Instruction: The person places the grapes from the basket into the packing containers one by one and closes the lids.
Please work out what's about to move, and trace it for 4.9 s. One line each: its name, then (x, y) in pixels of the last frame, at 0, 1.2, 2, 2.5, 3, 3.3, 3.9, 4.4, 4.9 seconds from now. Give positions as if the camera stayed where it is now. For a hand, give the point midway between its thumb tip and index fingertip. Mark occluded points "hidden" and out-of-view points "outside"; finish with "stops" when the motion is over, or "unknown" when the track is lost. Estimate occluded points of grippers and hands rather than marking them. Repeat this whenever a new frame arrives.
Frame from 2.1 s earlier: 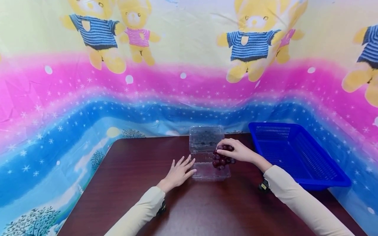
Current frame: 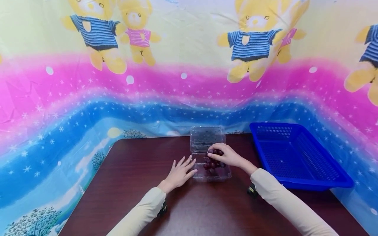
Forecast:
bunch of red grapes: (213, 163) (207, 163) (206, 165) stops
right hand: (210, 155) (204, 155) (205, 161) (204, 162) (207, 163) stops

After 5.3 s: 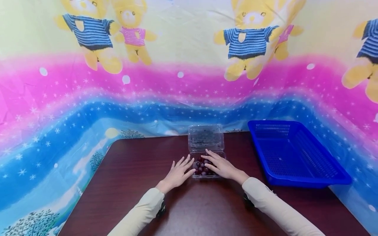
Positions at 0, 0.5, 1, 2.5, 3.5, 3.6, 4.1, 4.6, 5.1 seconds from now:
right hand: (206, 161) (206, 158) (207, 157) (214, 156) (221, 155) (222, 155) (224, 154) (225, 152) (226, 151)

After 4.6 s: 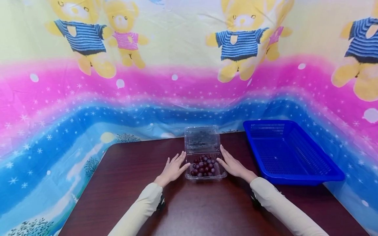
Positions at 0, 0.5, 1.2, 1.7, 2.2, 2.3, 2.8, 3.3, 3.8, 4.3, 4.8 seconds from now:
left hand: (189, 159) (188, 157) (187, 153) (187, 153) (187, 151) (187, 151) (187, 148) (187, 146) stops
right hand: (221, 153) (222, 152) (222, 149) (222, 149) (222, 147) (222, 147) (222, 145) (222, 143) (223, 141) stops

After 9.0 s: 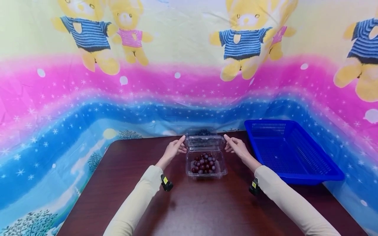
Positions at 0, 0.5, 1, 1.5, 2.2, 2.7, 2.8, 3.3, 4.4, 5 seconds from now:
left hand: (186, 142) (188, 143) (188, 145) (187, 147) (188, 148) (188, 150) (188, 151) (188, 152) (188, 156) (188, 159)
right hand: (228, 141) (227, 143) (227, 145) (227, 146) (228, 148) (228, 150) (228, 150) (228, 151) (228, 154) (228, 157)

